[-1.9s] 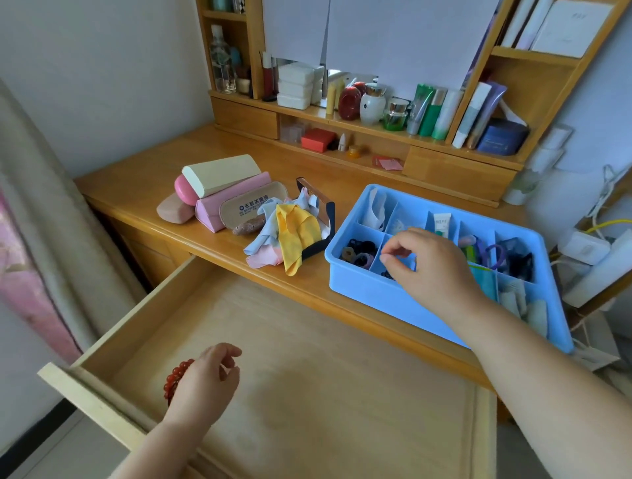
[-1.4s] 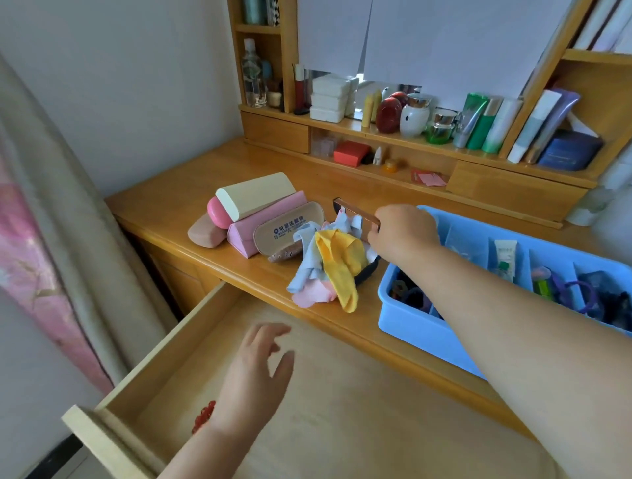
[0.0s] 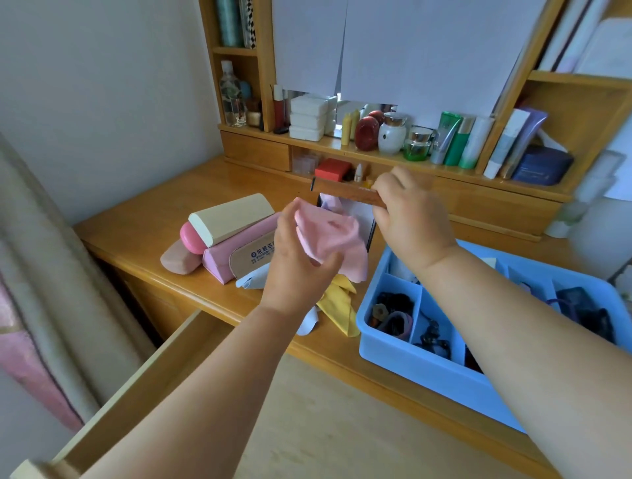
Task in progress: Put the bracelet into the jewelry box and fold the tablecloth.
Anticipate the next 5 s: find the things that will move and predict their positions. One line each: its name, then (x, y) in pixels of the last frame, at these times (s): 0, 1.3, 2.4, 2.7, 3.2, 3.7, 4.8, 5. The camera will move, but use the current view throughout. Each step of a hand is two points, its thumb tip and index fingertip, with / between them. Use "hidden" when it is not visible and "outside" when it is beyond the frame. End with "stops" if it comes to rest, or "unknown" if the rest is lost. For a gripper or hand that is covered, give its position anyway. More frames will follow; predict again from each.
brown jewelry box with window lid: (349, 205) (313, 462) outside outside outside outside outside outside
red bead bracelets: (180, 472) (180, 472) (191, 472) (184, 462) outside outside outside outside
pale pink bead bracelet: hidden (223, 467) (223, 467) (223, 467) (223, 467) (223, 467) (261, 470) outside
plain pink cloth: (332, 235) (327, 288) stops
left hand: (336, 250)/(307, 202) (278, 453)/(290, 450) (182, 455)/(186, 444) (178, 446)/(183, 436) outside outside (246, 443)/(253, 450) (300, 456)/(305, 461)
right hand: (385, 207)/(386, 199) (346, 429)/(317, 415) (355, 461)/(328, 470) (364, 462)/(334, 469) (369, 459)/(330, 461) (380, 466)/(350, 455) (375, 456)/(359, 443) (375, 461)/(358, 449)

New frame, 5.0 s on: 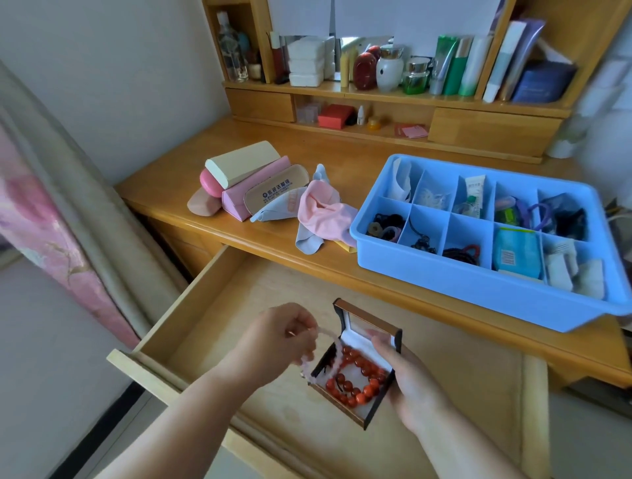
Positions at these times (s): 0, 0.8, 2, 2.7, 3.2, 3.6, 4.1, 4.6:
brown jewelry box with window lid: (359, 363) (381, 355) (363, 350) (343, 239) (355, 171) (365, 179) stops
pale pink bead bracelet: (322, 356) hidden hidden (346, 241) (356, 167) (365, 179) (369, 175) hidden
plain pink cloth: (325, 212) (325, 212) (325, 212) (325, 212) (325, 212) (325, 212) (333, 205) (395, 201)
blue compartment organizer tray: (486, 237) (486, 237) (486, 237) (486, 237) (486, 237) (486, 237) (489, 196) (499, 177)
left hand: (310, 331)/(314, 333) (387, 386)/(395, 355) (343, 318)/(392, 329) (330, 239)/(334, 233) (347, 161)/(347, 166) (358, 157)/(364, 173) (339, 242)/(345, 219) (403, 167)/(415, 181)
right hand: (369, 334)/(358, 331) (385, 338)/(364, 331) (332, 402)/(345, 295) (333, 272)/(335, 186) (457, 225)/(459, 224) (442, 254)/(446, 241) (461, 243)/(458, 220) (440, 203)/(449, 163)

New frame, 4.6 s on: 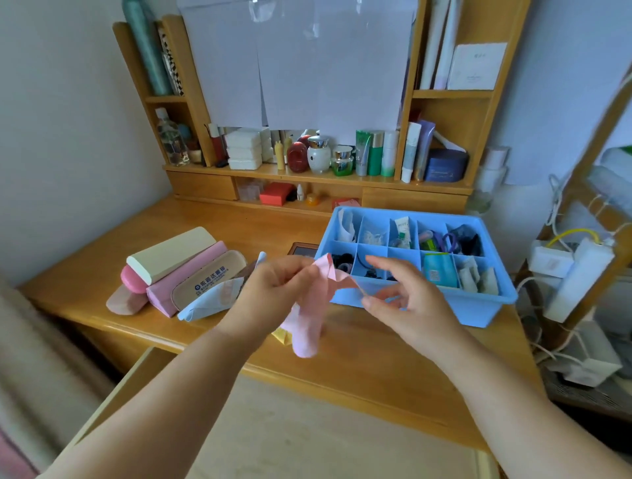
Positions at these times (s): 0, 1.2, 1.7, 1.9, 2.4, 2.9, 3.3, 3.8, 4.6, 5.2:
plain pink cloth: (312, 304) (451, 338) (412, 351) (406, 347) (414, 349) (452, 385) (470, 388) (476, 367) (447, 379) (447, 379)
pale pink printed cloth: hidden (299, 306) (299, 306) (299, 306) (299, 306) (299, 306) (299, 306) (299, 306) (276, 295) (346, 359)
left hand: (319, 267)/(331, 281) (373, 312)/(380, 328) (357, 319)/(357, 331) (357, 321)/(355, 323) (360, 317)/(357, 319) (421, 345)/(418, 333) (413, 351)/(393, 311) (446, 368)/(439, 340) (311, 313)/(311, 319) (342, 274)/(343, 278)
right hand: (359, 299)/(360, 262) (459, 338)/(454, 335) (428, 333)/(443, 351) (425, 329)/(436, 336) (433, 327)/(431, 332) (416, 335)/(416, 336) (437, 345)/(432, 327) (467, 337)/(471, 318) (404, 352)/(392, 331) (355, 278)/(353, 290)

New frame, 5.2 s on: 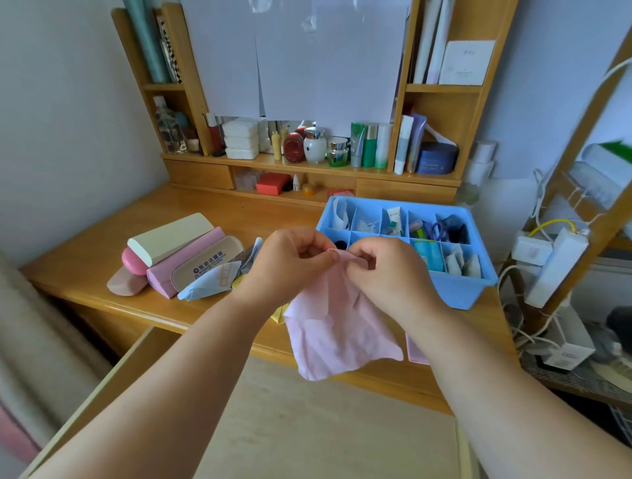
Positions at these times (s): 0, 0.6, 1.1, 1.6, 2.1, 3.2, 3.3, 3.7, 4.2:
pale pink printed cloth: (336, 318) (364, 303) (343, 329) (347, 322) (346, 326) (352, 346) (360, 360) (390, 371) (360, 336)
left hand: (335, 253)/(336, 257) (311, 262)/(316, 271) (302, 343)/(302, 349) (314, 305)/(315, 309) (322, 342)/(323, 338) (358, 346)/(369, 330) (354, 355)/(374, 331) (361, 346)/(363, 348) (335, 351)/(349, 345)
right hand: (347, 257)/(345, 268) (396, 254)/(395, 260) (380, 353)/(380, 361) (382, 306)/(381, 312) (377, 344)/(371, 343) (353, 322)/(356, 335) (358, 336)/(360, 336) (389, 334)/(390, 341) (383, 357)/(377, 365)

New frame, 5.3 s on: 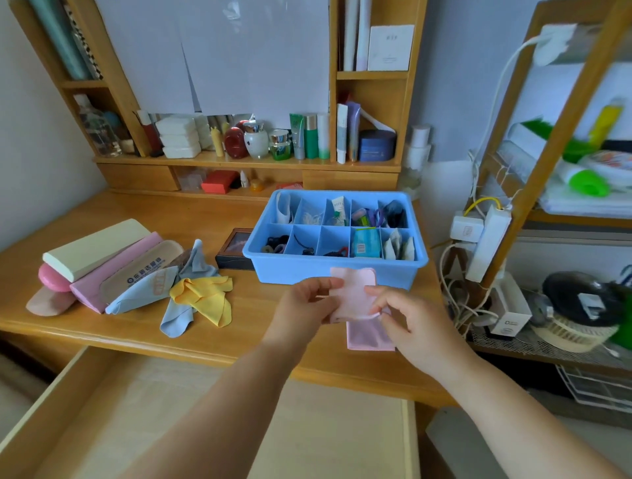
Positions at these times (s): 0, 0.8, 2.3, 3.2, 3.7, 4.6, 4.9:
pale pink printed cloth: (353, 293) (323, 337) stops
yellow cloth: (204, 297) (201, 294) (252, 325) (265, 307) (279, 312) (262, 319) (267, 323)
left hand: (334, 300)/(341, 285) (220, 309)/(217, 296) (220, 273)/(218, 275) (219, 330)/(223, 330) (245, 291)/(249, 290) (220, 296)/(219, 306) (267, 306)/(260, 316)
right hand: (376, 313)/(371, 316) (275, 340)/(267, 333) (283, 288)/(281, 298) (309, 325)/(304, 331) (324, 290)/(320, 295) (312, 302)/(313, 307) (285, 304)/(282, 320)

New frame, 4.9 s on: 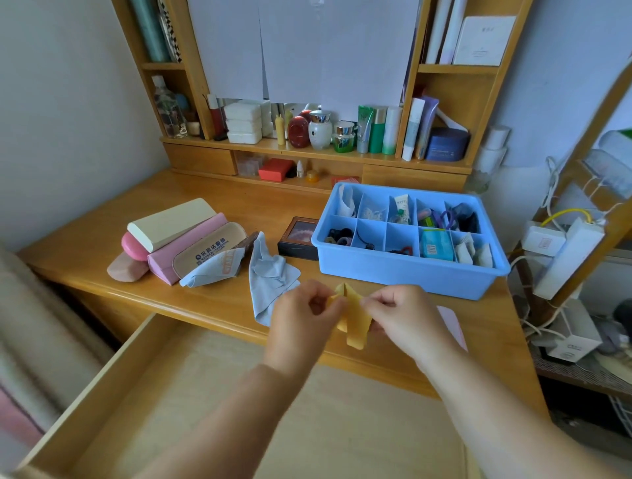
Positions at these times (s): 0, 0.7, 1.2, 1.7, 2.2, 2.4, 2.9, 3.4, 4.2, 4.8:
yellow cloth: (352, 314) (426, 374) (476, 308) (451, 324) (440, 323) stops
grey-blue printed cloth: (269, 279) (269, 279) (269, 279) (269, 279) (272, 268) (273, 265) (313, 285) (322, 269) (366, 258) (350, 309)
left hand: (345, 297)/(338, 307) (389, 346)/(397, 331) (426, 311)/(436, 295) (409, 314)/(410, 297) (283, 287)/(274, 278) (275, 279)/(277, 287) (311, 275)/(323, 277) (306, 243)/(299, 235) (302, 240)/(308, 240) (309, 290)/(314, 295)
right hand: (362, 297)/(358, 313) (402, 324)/(401, 335) (458, 295)/(469, 272) (447, 312)/(441, 298) (342, 329)/(329, 313) (341, 329)/(329, 315) (336, 276)/(334, 248) (346, 243)/(344, 246) (398, 228)/(391, 229) (385, 301)/(391, 314)

